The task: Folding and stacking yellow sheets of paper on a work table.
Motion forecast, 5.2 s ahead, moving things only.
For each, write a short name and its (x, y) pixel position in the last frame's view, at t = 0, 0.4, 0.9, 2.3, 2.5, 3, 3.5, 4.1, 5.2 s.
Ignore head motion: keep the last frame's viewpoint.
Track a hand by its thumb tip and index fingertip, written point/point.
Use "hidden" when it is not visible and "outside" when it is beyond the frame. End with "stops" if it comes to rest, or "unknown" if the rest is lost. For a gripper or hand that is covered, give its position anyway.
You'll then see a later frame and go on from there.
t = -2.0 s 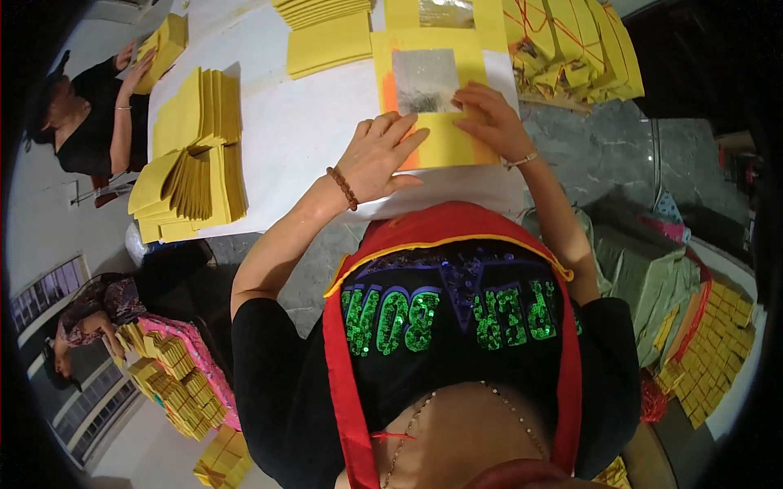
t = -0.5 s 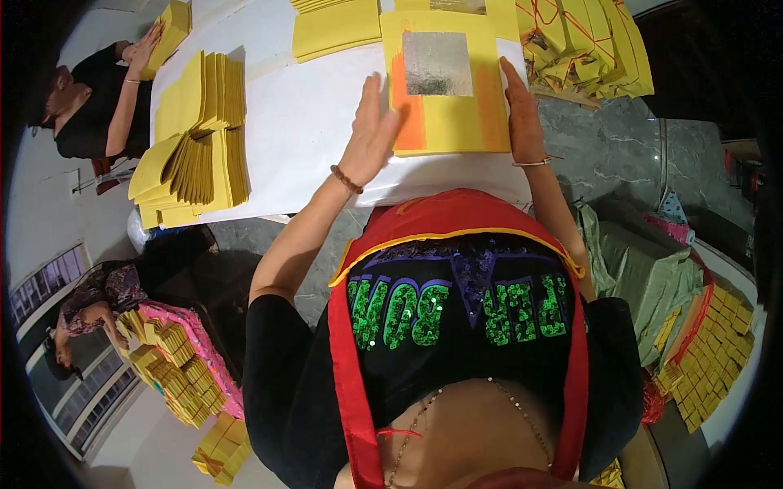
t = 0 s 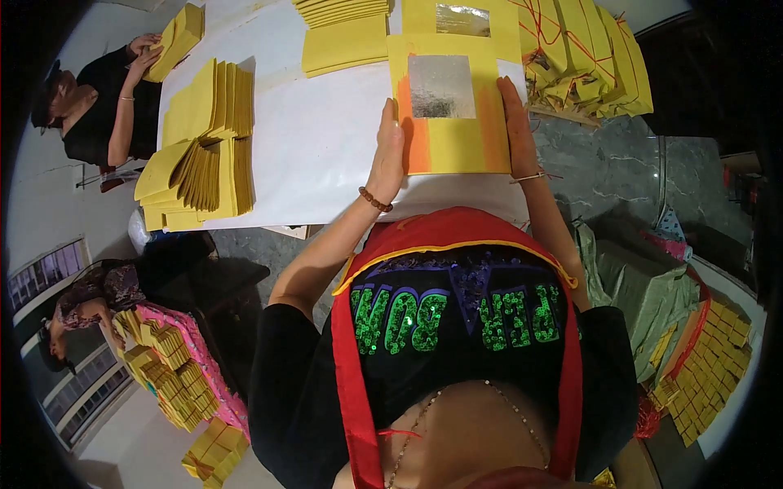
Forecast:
yellow paper sheet with silver foil: (448, 100) (447, 100) (447, 100) (447, 95) (448, 95) (450, 106) (444, 131) (444, 119) (443, 112)
left hand: (415, 141)/(401, 109) (421, 172)/(425, 152) (425, 171)/(429, 155) (416, 127)/(418, 134) (416, 141)/(423, 128) (400, 133)/(432, 117) (419, 156)/(417, 149) (407, 124)/(407, 129) (390, 115)/(374, 87)
right hand: (522, 104)/(502, 80) (494, 137)/(483, 134) (508, 125)/(487, 134) (488, 148)/(487, 121) (489, 149)/(488, 131) (493, 141)/(491, 124) (491, 165)/(486, 150) (483, 137)/(486, 112) (479, 127)/(483, 108)

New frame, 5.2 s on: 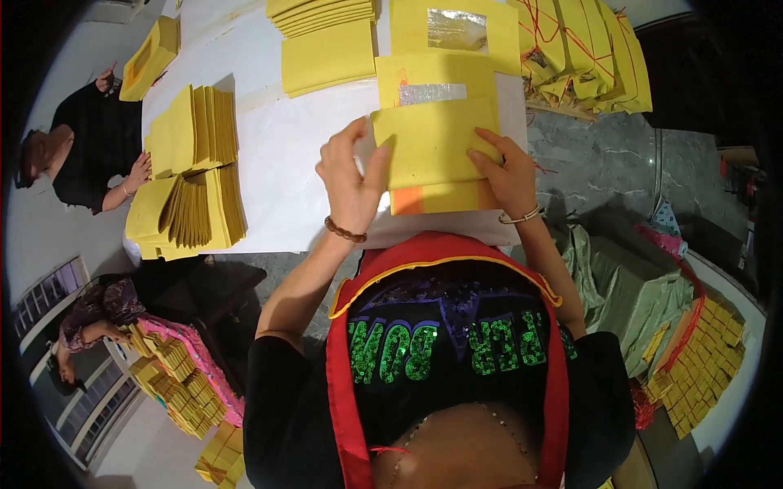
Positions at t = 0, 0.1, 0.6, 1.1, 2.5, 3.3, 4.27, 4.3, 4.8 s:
yellow paper sheet with silver foil: (436, 142) (439, 141) (434, 143) (437, 141) (335, 58) (330, 56) stops
yellow paper sheet with silver foil: (434, 86) (434, 86) (434, 86) (434, 86) (434, 86) (434, 86) (440, 139) stops
left hand: (379, 150)/(361, 121) (426, 155)/(420, 118) (445, 173)/(453, 135) (438, 181)/(440, 138) (340, 85)/(344, 51) (333, 85)/(337, 49) (413, 211)/(415, 182) (412, 209)/(414, 182) (404, 177)/(403, 175)
right hand: (474, 154)/(478, 131) (474, 154)/(478, 131) (438, 167)/(440, 121) (436, 164)/(438, 120) (510, 126)/(506, 111) (478, 163)/(477, 146) (481, 152)/(480, 138) (482, 152)/(480, 138) (515, 139)/(481, 145)

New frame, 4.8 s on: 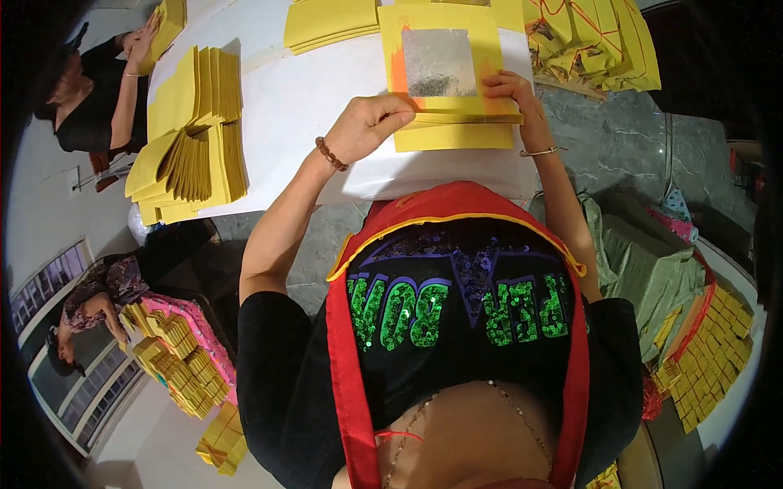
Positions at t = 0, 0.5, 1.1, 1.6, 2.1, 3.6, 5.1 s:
yellow paper sheet with silver foil: (444, 73) (442, 68) (446, 86) (453, 83) (444, 78) (442, 77) (332, 11)
left hand: (409, 116)/(409, 117) (402, 98)/(405, 107) (391, 118)/(415, 101) (400, 99)/(396, 110) (398, 87)/(397, 96) (454, 104)/(456, 65) (322, 29)/(333, 7)
right hand: (522, 84)/(488, 93) (499, 99)/(487, 88) (503, 116)/(498, 101) (493, 100)/(490, 89) (484, 86)/(494, 64) (447, 94)/(457, 55) (496, 104)/(499, 78)

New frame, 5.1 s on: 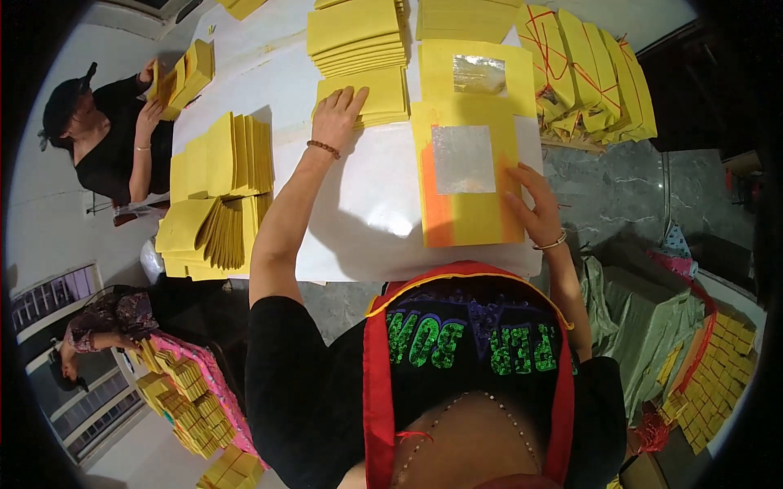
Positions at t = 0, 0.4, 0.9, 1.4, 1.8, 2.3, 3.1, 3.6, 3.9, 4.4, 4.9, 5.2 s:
yellow paper sheet with silver foil: (467, 171) (467, 171) (467, 171) (467, 171) (467, 172) (470, 167) (468, 161) (471, 194) (472, 198) (465, 188) stops
left hand: (353, 109)/(363, 88) (360, 115)/(368, 94) (357, 117)/(368, 91) (362, 118)/(369, 87) (445, 240)/(460, 215) (440, 213)/(436, 207) (437, 200)/(439, 196) (420, 227)/(444, 213) (432, 224)/(430, 213) (430, 206)/(406, 169) (428, 204)/(402, 170) (488, 229)/(488, 178)
right hand: (511, 198)/(515, 172) (510, 199)/(511, 175) (508, 202)/(508, 175) (498, 203)/(496, 182) (498, 196)/(496, 179) (524, 180)/(499, 182) (503, 194)/(500, 175) (519, 226)/(512, 216) (508, 218)/(505, 198) (503, 201)/(504, 177) stops

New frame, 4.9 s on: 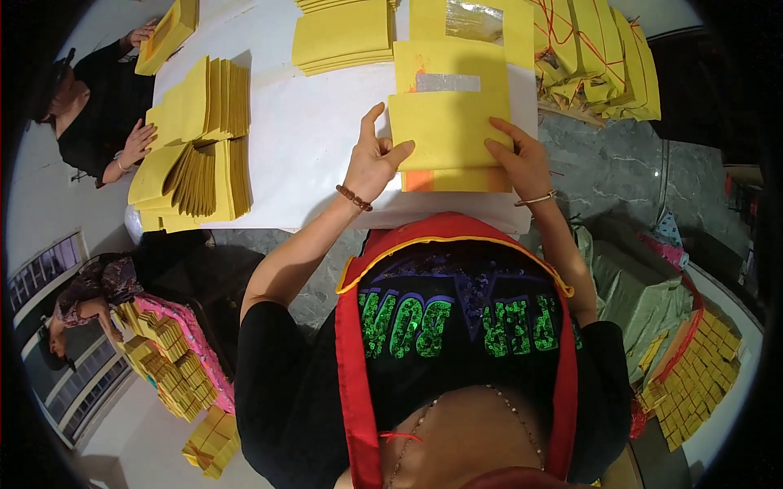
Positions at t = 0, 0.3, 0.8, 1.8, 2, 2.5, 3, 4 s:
yellow paper sheet with silver foil: (450, 130) (450, 129) (449, 134) (362, 7) (343, 25) (349, 31) stops
left hand: (408, 145)/(382, 109) (472, 175)/(474, 119) (464, 180)/(469, 137) (339, 30)/(347, 1) (339, 39)/(351, 15) (344, 50)/(356, 23) (371, 65)/(372, 34) (365, 64)/(374, 35)
right hand: (490, 143)/(491, 123) (490, 144)/(491, 124) (457, 154)/(459, 117) (544, 118)/(540, 104) (533, 120)/(529, 107) unknown

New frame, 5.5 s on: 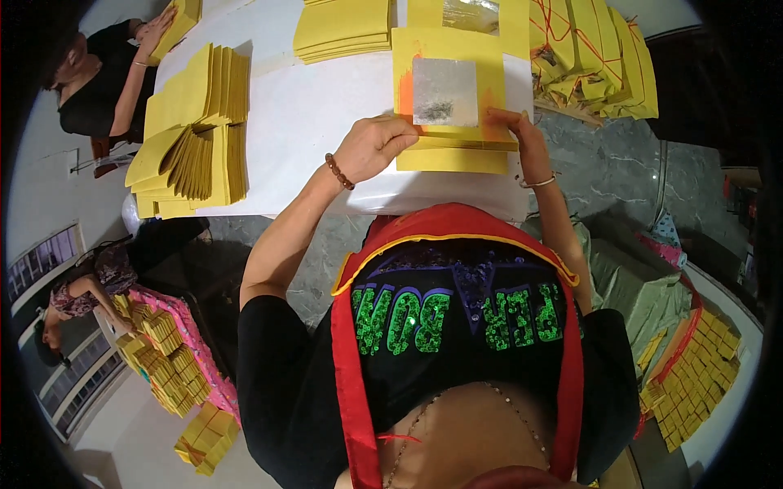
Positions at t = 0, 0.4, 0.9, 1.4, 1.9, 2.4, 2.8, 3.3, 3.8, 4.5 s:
yellow paper sheet with silver foil: (450, 98) (447, 91) (452, 99) (448, 119) (445, 96) (446, 97) (448, 94) (445, 98) (448, 97) (376, 1)
left hand: (414, 139)/(411, 134) (410, 125)/(408, 129) (397, 131)/(420, 107) (408, 156)/(414, 135) (399, 106)/(399, 117) (405, 97)/(399, 102) (454, 122)/(454, 76) (468, 146)/(467, 101) (450, 138)/(464, 87) (346, 25)/outside
right hand: (522, 113)/(490, 112) (515, 115)/(492, 109) (494, 143)/(491, 124) (490, 160)/(482, 145) (491, 125)/(496, 107) (486, 111)/(492, 108) (487, 110)/(492, 107) (473, 107)/(482, 81) (454, 117)/(462, 79) (532, 122)/(533, 112)

